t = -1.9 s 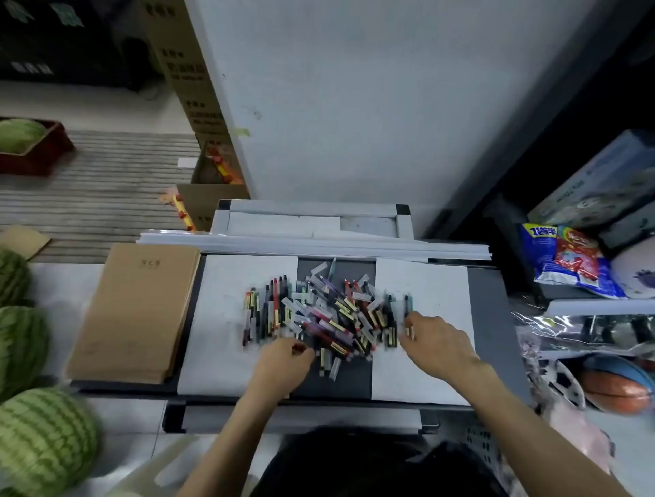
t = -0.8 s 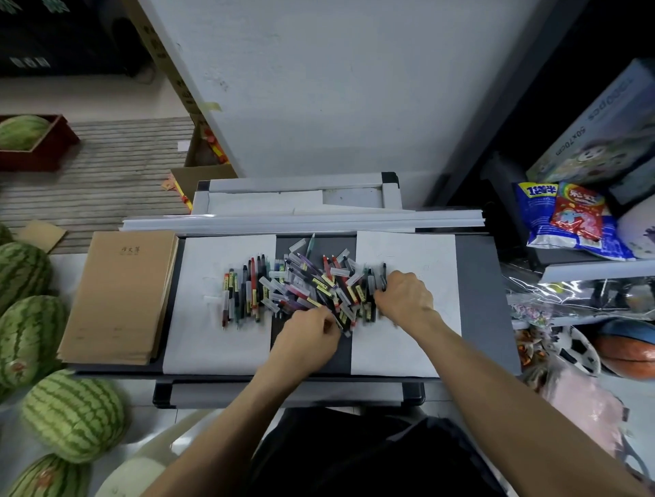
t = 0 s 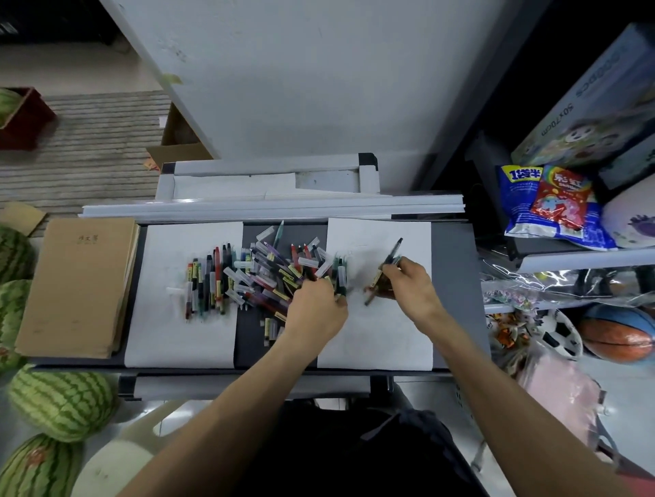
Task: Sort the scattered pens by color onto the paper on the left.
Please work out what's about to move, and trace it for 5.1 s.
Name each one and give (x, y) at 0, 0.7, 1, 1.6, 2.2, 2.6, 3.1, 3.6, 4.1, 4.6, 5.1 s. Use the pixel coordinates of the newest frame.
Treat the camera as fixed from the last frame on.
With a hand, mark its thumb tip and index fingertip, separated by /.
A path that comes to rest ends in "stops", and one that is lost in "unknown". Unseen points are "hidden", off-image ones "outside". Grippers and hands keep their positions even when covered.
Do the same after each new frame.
bunch of black, teal and red pens: (384, 271) (352, 275) (339, 271) (348, 275) (340, 278) (337, 280) (342, 283) (349, 292) (350, 295) (365, 298) (406, 279)
bunch of red and black pens: (319, 279) (312, 277) (308, 274) (317, 274) (314, 277) (312, 278) (310, 280) (309, 287) (319, 295) (312, 294) (322, 292)
left hand: (337, 295)/(326, 307) (318, 293)/(315, 313) (313, 291)/(305, 312) (323, 293)/(315, 299) (312, 300)/(310, 306) (317, 304)/(314, 315) (312, 294)/(314, 303) (315, 297)/(314, 311) (322, 307)/(325, 324) (319, 308)/(318, 324) (329, 298)/(335, 311)
right hand: (387, 268)/(384, 279) (342, 280)/(354, 297) (335, 276)/(344, 284) (340, 281)/(360, 293) (328, 288)/(343, 290) (331, 289)/(341, 301) (332, 275)/(335, 291) (340, 280)/(329, 289) (337, 293)/(326, 292) (351, 290)/(350, 292) (386, 282)/(396, 285)

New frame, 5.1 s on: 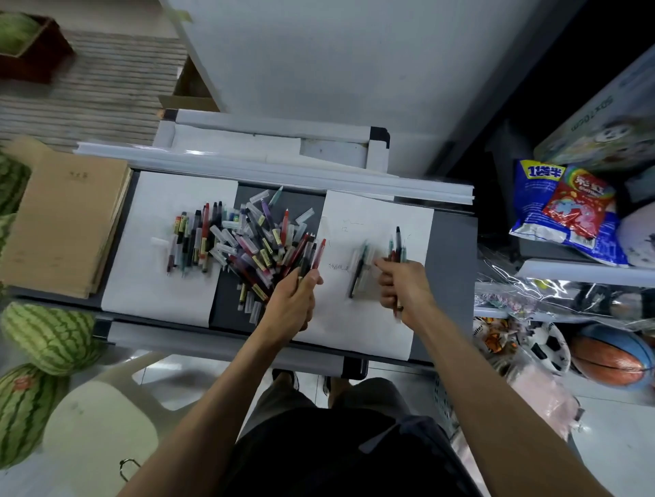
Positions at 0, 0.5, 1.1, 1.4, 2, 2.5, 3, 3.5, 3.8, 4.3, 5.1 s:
bunch of black, teal and red pens: (397, 264) (363, 250) (362, 255) (368, 253) (362, 263) (316, 261) (216, 244) (182, 246) (184, 249) (183, 263) (159, 257)
bunch of red and black pens: (306, 264) (284, 261) (291, 258) (298, 258) (302, 258) (263, 248) (170, 241) (133, 249) (137, 255) (143, 269) (91, 242)
left hand: (312, 271)/(318, 286) (282, 261)/(280, 272) (299, 267)/(286, 269) (305, 267)/(289, 269) (304, 266)/(289, 275) (272, 245)/(283, 248) (180, 245)/(197, 254) (146, 249)/(154, 258) (151, 246)/(155, 263) (160, 251)/(145, 270) (106, 230)/(116, 256)
right hand: (375, 264)/(385, 269) (352, 263)/(365, 273) (350, 274)/(362, 282) (347, 259)/(365, 279) (354, 262)/(356, 272) (309, 241)/(299, 259) (198, 228)/(202, 244) (170, 235)/(167, 254) (172, 237)/(168, 260) (167, 242)/(178, 265) (141, 238)/(143, 247)

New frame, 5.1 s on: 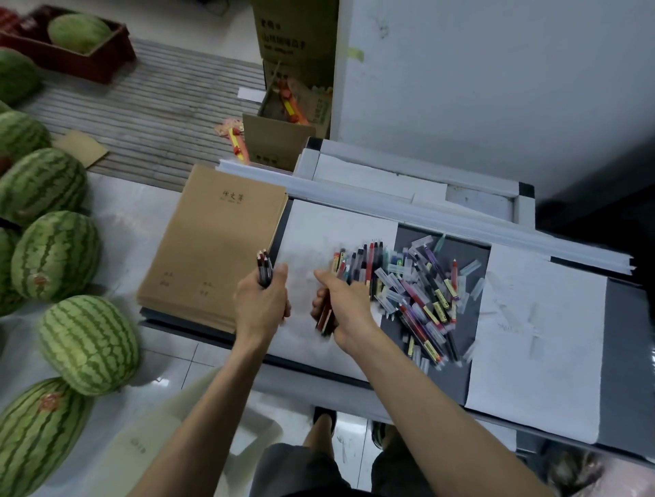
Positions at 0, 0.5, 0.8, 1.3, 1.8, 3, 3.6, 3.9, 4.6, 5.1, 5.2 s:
bunch of black, teal and red pens: (333, 299) (296, 276) (301, 267) (302, 267) (302, 271) (307, 263) (307, 262) (308, 259) (302, 260) stops
bunch of red and black pens: (265, 275) (262, 269) (274, 264) (284, 256) (281, 262) (282, 254) (283, 252) (282, 250) (278, 260) stops
left hand: (284, 264)/(287, 292) (279, 263)/(280, 267) (284, 266)/(279, 271) (286, 264)/(285, 265) (285, 294)/(284, 259) (302, 306)/(313, 271) (309, 300)/(315, 269) (306, 286)/(312, 266) (342, 302)/(338, 294) (338, 295)/(327, 299) (338, 298)/(326, 301)
right hand: (314, 275)/(317, 286) (281, 267)/(279, 267) (295, 267)/(292, 266) (299, 268)/(297, 266) (305, 279)/(297, 275) (335, 266)/(329, 278) (335, 272)/(330, 262) (342, 272)/(338, 262) (446, 328)/(442, 310) (425, 315)/(424, 311) (417, 313)/(419, 314)

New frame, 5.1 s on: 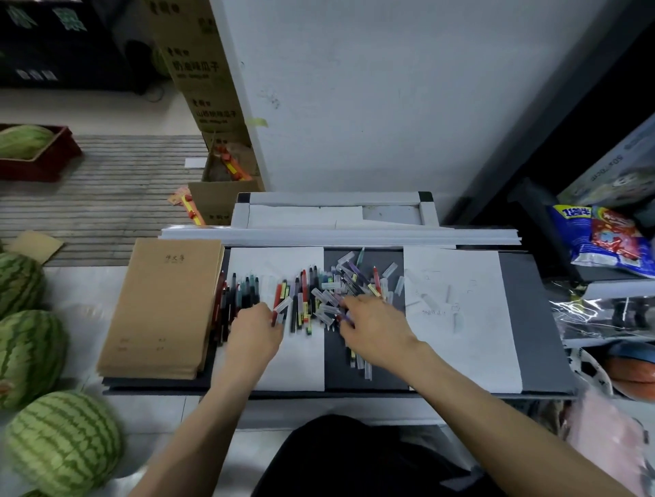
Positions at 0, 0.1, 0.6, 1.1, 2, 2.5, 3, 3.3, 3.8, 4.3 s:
red pen: (276, 303) (276, 304) (273, 311) (271, 322) (240, 307) (212, 314) (205, 321) (204, 327) (245, 311) (274, 296)
handful of green and black pens: hidden hidden hidden hidden (278, 317) (277, 318) (268, 319) (269, 312) (308, 274) (347, 285)
left hand: (278, 320)/(269, 325) (279, 322)/(269, 327) (283, 337)/(269, 341) (276, 346)/(261, 358) (238, 315)/(239, 315) (209, 308)/(212, 308) (198, 311)/(204, 314) (195, 314)/(205, 320) (239, 295)/(248, 302) (283, 298)/(287, 306)
right hand: (347, 317)/(349, 314) (341, 317)/(344, 317) (313, 320)/(322, 325) (303, 326)/(312, 333) (292, 317)/(280, 310) (286, 313)/(272, 313) (282, 321)/(272, 318) (281, 303)/(269, 308) (311, 271)/(302, 266) (347, 284)/(341, 284)

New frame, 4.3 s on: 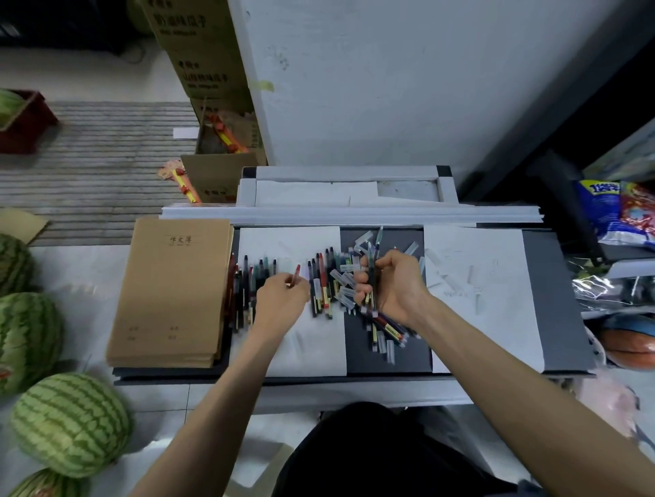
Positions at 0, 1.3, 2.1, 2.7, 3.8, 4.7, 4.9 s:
red pen: (293, 281) (301, 281) (309, 275) (313, 272) (314, 273) (302, 283) (296, 300)
handful of red and dark pens: (319, 283) (319, 283) (319, 276) (319, 274) (319, 271) (311, 288) (302, 287)
handful of green and black pens: (372, 268) (373, 295) (375, 295) (378, 292) (381, 294) (361, 302) (347, 296)
left hand: (302, 283)/(306, 291) (307, 277)/(307, 292) (316, 285)/(306, 294) (313, 290)/(307, 291) (310, 288)/(310, 294) (314, 286)/(312, 295) (309, 284)/(316, 291)
right hand: (373, 268)/(366, 267) (355, 296)/(362, 298) (355, 285)/(353, 293) (362, 280)/(357, 286) (366, 284)/(359, 289) (349, 288)/(341, 295) (333, 281)/(328, 297)

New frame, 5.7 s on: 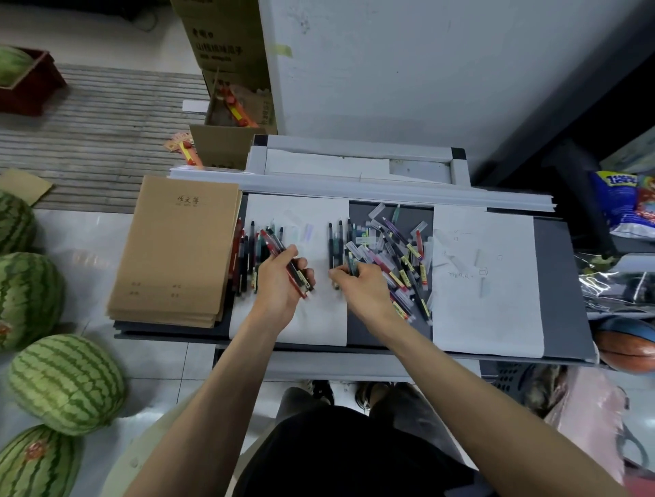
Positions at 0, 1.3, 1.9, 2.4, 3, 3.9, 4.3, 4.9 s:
handful of red and dark pens: (288, 264) (321, 263) (341, 264) (328, 276) (329, 278) (347, 285) (367, 283) (349, 292)
handful of green and black pens: (352, 268) (407, 223) (418, 243) (401, 238) (410, 228) (453, 263) (451, 275) (432, 279)
left hand: (294, 251)/(297, 257) (333, 248)/(331, 256) (349, 248)/(351, 255) (337, 262)/(340, 267) (338, 262)/(339, 268) (373, 289)/(367, 306) (391, 281)/(384, 305) (362, 277)/(371, 281)
right hand: (333, 274)/(339, 287) (401, 228)/(408, 229) (414, 235)/(406, 241) (405, 250)/(413, 249) (402, 233)/(417, 244) (447, 250)/(447, 257) (435, 262)/(438, 269) (412, 264)/(410, 274)

